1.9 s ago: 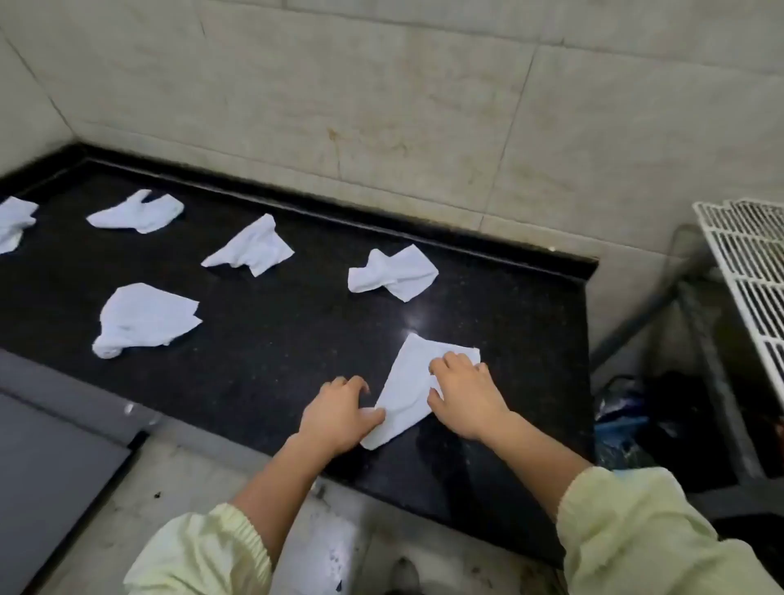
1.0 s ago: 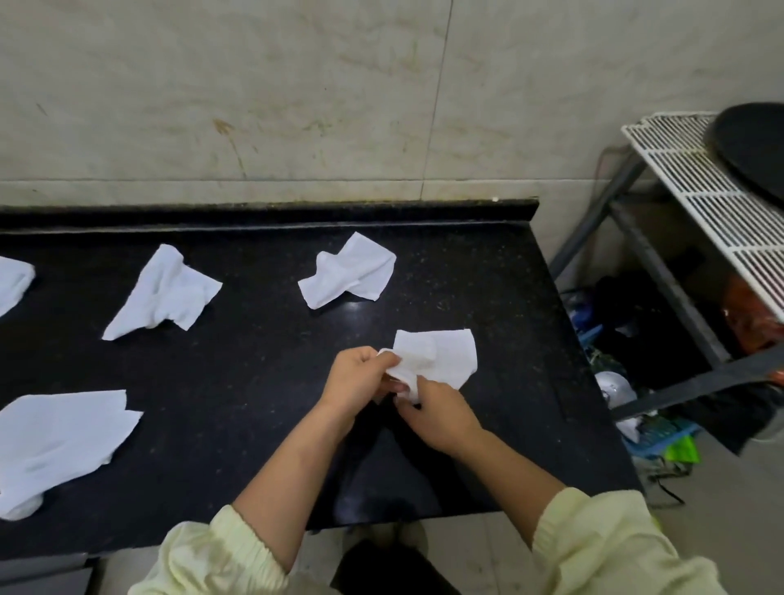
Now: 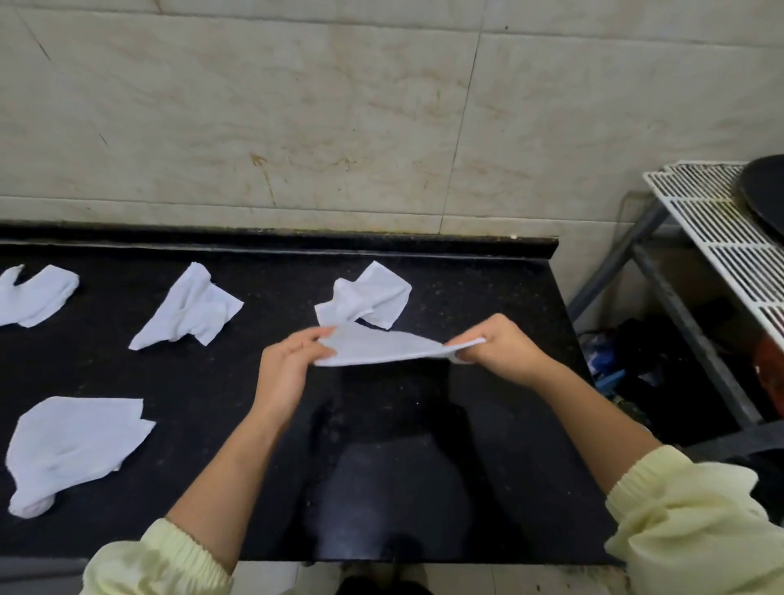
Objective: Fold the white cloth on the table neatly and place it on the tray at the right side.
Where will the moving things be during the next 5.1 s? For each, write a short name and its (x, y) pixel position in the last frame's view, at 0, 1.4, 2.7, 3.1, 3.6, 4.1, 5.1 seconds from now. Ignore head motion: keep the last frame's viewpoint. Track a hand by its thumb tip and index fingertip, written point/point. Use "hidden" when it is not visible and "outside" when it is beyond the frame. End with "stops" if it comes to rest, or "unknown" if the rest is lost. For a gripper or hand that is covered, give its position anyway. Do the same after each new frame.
white cloth: (386, 347) (404, 398) (384, 400) (368, 394) (369, 402) (368, 401) (544, 282)
left hand: (330, 353)/(339, 347) (341, 398)/(348, 375) (345, 421)/(342, 396) (345, 420)/(343, 395) (319, 409)/(326, 397) (342, 421)/(336, 396) (519, 284)/(525, 269)
right hand: (463, 356)/(444, 353) (463, 387)/(471, 396) (418, 381)/(424, 375) (361, 399)/(360, 390) (403, 374)/(396, 377) (386, 397)/(389, 394) (574, 287)/(566, 264)

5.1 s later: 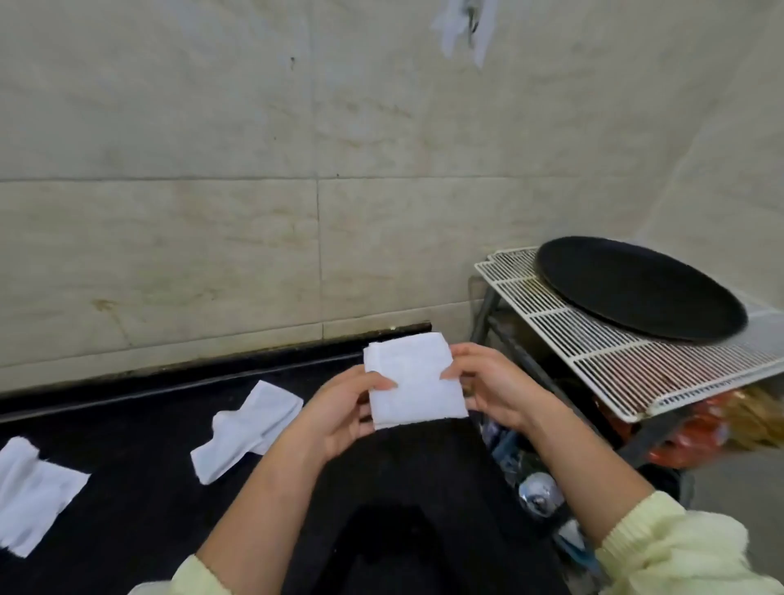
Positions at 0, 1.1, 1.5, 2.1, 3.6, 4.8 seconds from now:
white cloth: (414, 380) (626, 286) (632, 290) (630, 294) hidden hidden
white cloth: (245, 429) (245, 429) (245, 429) (245, 429) (269, 418) (264, 409)
left hand: (395, 386)/(398, 369) (599, 290)/(587, 290) (599, 291)/(586, 284) (555, 256)/(547, 248) (231, 449)/(215, 415) (200, 397)/(195, 381)
right hand: (442, 377)/(431, 357) (636, 290)/(625, 279) (640, 292)/(635, 282) (587, 252)/(586, 245) (262, 441)/(272, 430) (313, 356)/(315, 357)

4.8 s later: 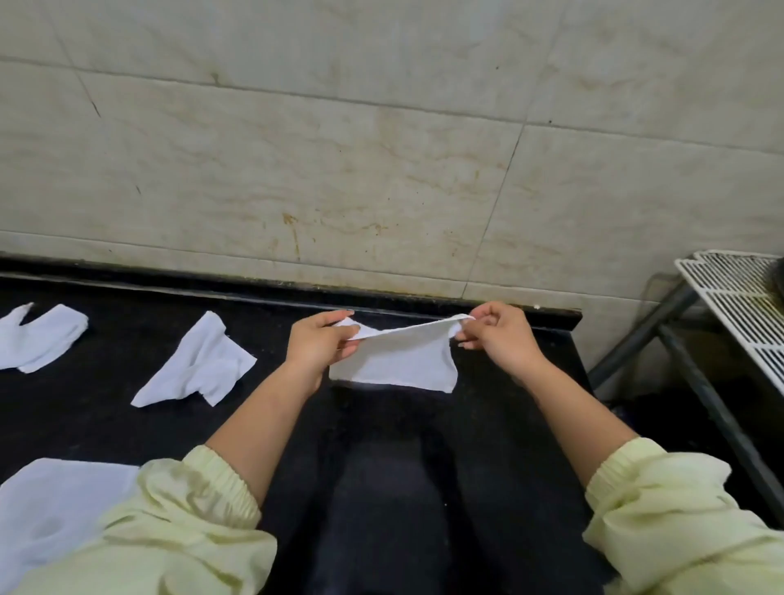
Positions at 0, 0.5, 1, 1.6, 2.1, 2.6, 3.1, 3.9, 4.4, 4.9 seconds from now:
white cloth: (398, 355) (417, 366) (389, 440) (387, 428) (385, 423) (388, 422) (387, 424) (386, 429) (349, 427) (353, 423)
left hand: (356, 329)/(353, 313) (350, 367)/(354, 355) (343, 479)/(337, 482) (336, 424)/(334, 433) (336, 392)/(328, 410) (332, 408)/(315, 430) (328, 437)/(316, 451) (327, 444)/(323, 427) (325, 445)/(328, 430) (315, 444)/(320, 432)
right hand: (465, 321)/(468, 322) (468, 352)/(471, 350) (457, 465)/(460, 461) (445, 405)/(449, 412) (442, 397)/(446, 404) (446, 402)/(456, 417) (447, 443)/(454, 450) (447, 422)/(448, 418) (353, 422)/(353, 424) (328, 432)/(329, 427)

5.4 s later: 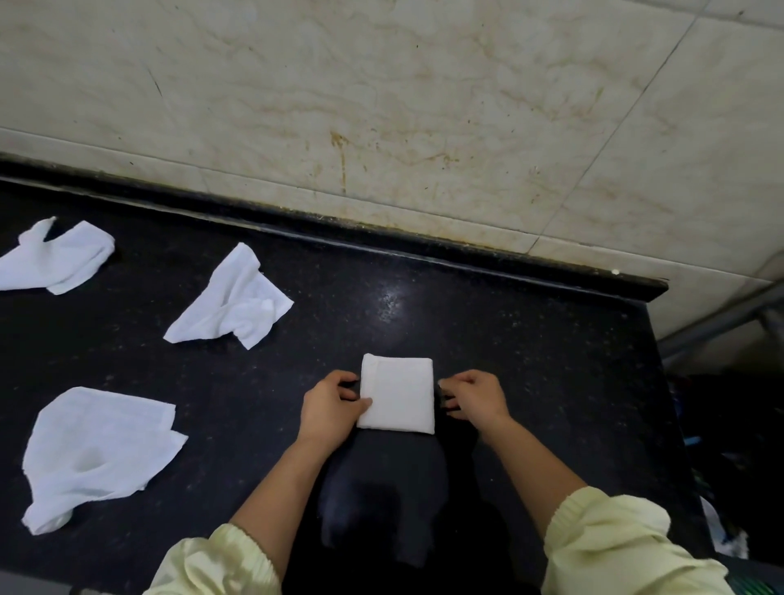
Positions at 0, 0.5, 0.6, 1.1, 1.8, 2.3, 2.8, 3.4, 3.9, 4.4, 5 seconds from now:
white cloth: (397, 394) (395, 383) (396, 377) (501, 364) outside outside outside outside outside hidden hidden
left hand: (372, 396)/(356, 376) (372, 385)/(367, 384) (377, 373)/(379, 381) (458, 364)/(466, 359) outside outside outside outside (738, 343)/(711, 316) (342, 428)/(325, 394) (41, 459)/(28, 434)
right hand: (440, 385)/(444, 386) (411, 373)/(406, 364) (409, 365)/(405, 355) (528, 353)/(517, 338) outside outside outside outside outside (406, 422)/(415, 374) (157, 449)/(174, 418)

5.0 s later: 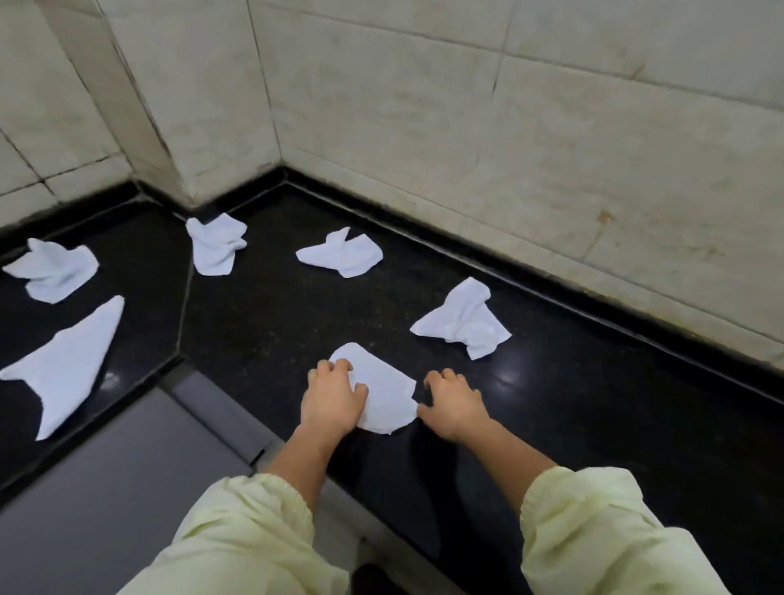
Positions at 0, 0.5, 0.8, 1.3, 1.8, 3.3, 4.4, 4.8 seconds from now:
white cloth: (377, 390) (367, 396) (366, 398) (394, 389) (506, 378) (543, 427) stops
left hand: (357, 378)/(346, 359) (342, 357)/(331, 332) (345, 363)/(350, 347) (380, 357)/(366, 350) (474, 327)/(462, 323) (508, 375)/(494, 381) (500, 408)/(500, 393) (500, 409)/(500, 392)
right hand: (421, 403)/(428, 387) (395, 380)/(407, 367) (396, 380)/(396, 377) (444, 364)/(448, 357) (580, 357)/(585, 356) (618, 435)/(615, 441) (597, 467)/(626, 479) (600, 460)/(612, 472)

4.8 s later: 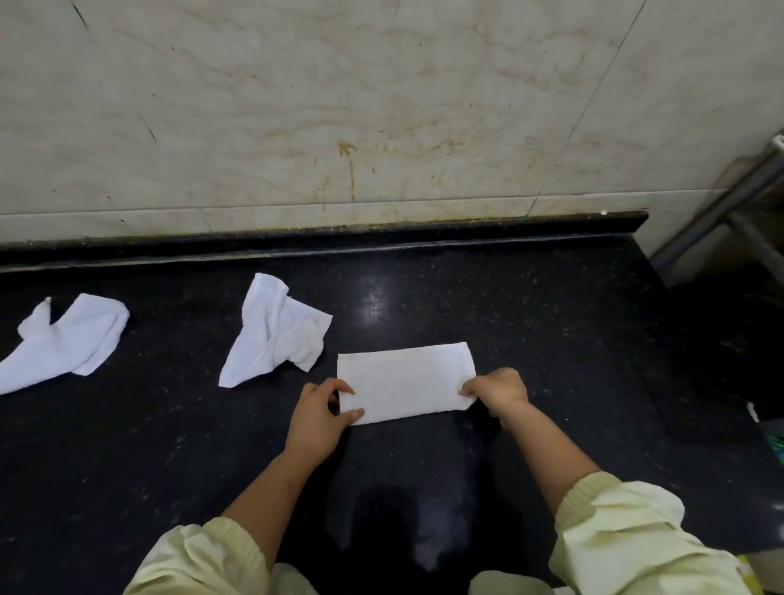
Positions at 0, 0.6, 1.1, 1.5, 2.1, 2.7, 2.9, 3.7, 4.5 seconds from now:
white cloth: (405, 384) (379, 385) (368, 380) (369, 387) (372, 387) (380, 356) (395, 352) (653, 322) outside
left hand: (363, 408)/(354, 391) (346, 402)/(344, 390) (344, 401)/(343, 389) (327, 388)/(338, 391) (346, 396)/(333, 380) (357, 363)/(369, 362) (374, 355)/(377, 345) (625, 318)/(617, 300) outside
right hand: (464, 390)/(476, 393) (405, 371)/(412, 368) (359, 396)/(360, 393) (381, 373)/(379, 379) (384, 380)/(391, 378) (386, 344)/(387, 338) (414, 347)/(412, 335) (684, 332)/(680, 304) outside

